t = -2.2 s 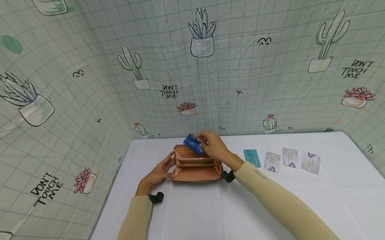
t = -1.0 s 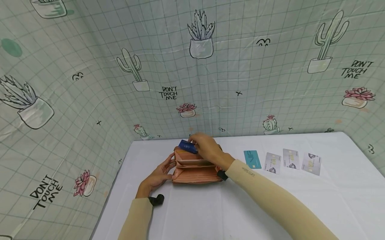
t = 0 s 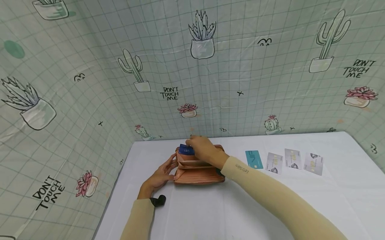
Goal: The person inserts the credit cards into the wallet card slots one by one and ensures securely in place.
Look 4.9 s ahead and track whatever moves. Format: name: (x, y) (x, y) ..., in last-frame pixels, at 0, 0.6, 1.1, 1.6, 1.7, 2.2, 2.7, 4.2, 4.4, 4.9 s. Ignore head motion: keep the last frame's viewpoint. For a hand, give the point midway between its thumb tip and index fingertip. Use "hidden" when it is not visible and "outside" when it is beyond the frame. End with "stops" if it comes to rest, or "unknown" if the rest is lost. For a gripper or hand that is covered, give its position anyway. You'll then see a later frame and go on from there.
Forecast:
right hand: (191, 148) (191, 150) (190, 150) (190, 153) (190, 153) (191, 155) (229, 150) (259, 184) stops

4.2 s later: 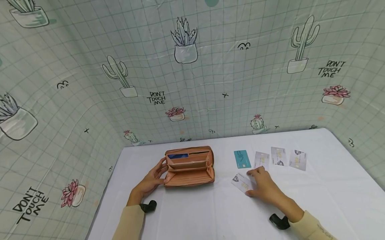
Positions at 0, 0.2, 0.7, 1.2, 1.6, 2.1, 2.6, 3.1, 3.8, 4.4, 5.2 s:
silver VIP card: (243, 183) (243, 183) (244, 186) (242, 180) (235, 171) (230, 167) (226, 163) (216, 151) (200, 145) (198, 147) (197, 150)
right hand: (247, 182) (247, 182) (247, 182) (246, 174) (240, 166) (235, 163) (231, 158) (221, 147) (206, 142) (204, 144) (200, 146)

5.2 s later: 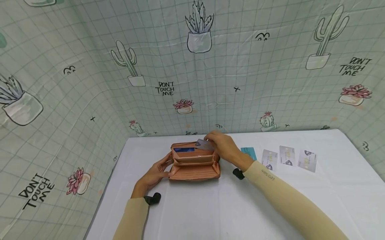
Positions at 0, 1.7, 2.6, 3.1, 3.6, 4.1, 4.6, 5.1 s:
right hand: (208, 141) (206, 143) (207, 148) (208, 150) (209, 152) (209, 155) (208, 153) (208, 150)

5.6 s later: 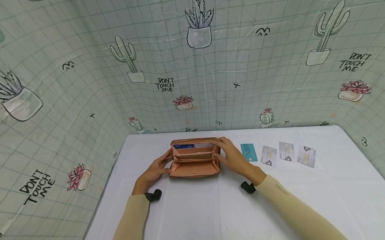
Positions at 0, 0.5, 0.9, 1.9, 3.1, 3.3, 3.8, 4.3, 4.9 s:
peach zip-around wallet: (195, 158) (195, 158) (195, 158) (196, 160) (202, 167) (205, 170) (204, 169) (201, 168) (202, 165)
dark blue card: (184, 146) (184, 146) (184, 147) (182, 152) (188, 165) (191, 170) (189, 171) (188, 173) (193, 175)
silver VIP card: (204, 145) (204, 145) (205, 146) (203, 146) (202, 149) (202, 153) (197, 152) (190, 154) (186, 157)
left hand: (175, 158) (175, 158) (175, 159) (172, 152) (183, 164) (187, 167) (192, 157) (189, 159) (187, 162)
right hand: (212, 148) (223, 162) (223, 165) (225, 162) (230, 155) (229, 154) (224, 150) (226, 154) (227, 167)

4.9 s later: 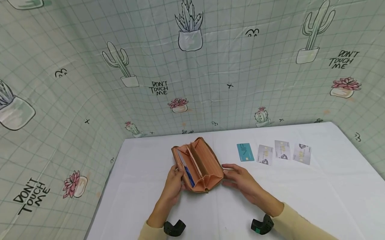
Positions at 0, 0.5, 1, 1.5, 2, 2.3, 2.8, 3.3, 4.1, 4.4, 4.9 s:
dark blue card: (189, 177) (194, 177) (198, 176) hidden hidden hidden hidden hidden hidden hidden (206, 180)
silver VIP card: (182, 159) (184, 160) hidden hidden hidden hidden hidden hidden hidden hidden (185, 182)
left hand: (184, 164) (177, 160) (173, 152) (175, 157) (177, 166) (175, 162) (177, 162) (176, 165) (176, 164) (175, 165) (176, 167)
right hand: (223, 168) (224, 166) (223, 159) (225, 152) (226, 151) (224, 151) (221, 150) (220, 150) (224, 149) (231, 150) (249, 149)

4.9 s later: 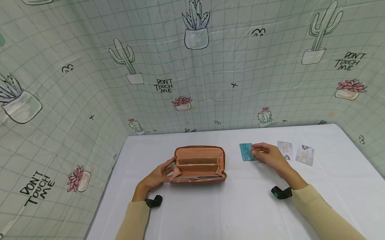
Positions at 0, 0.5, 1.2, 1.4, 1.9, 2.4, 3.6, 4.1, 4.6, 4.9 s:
teal VIP card: (247, 152) (247, 152) (247, 152) (247, 152) (248, 152) (241, 150) (231, 142) (213, 142) (202, 144) (198, 144)
right hand: (252, 149) (258, 151) (258, 150) (256, 150) (250, 150) (245, 150) (237, 140) (219, 140) (208, 141) (205, 141)

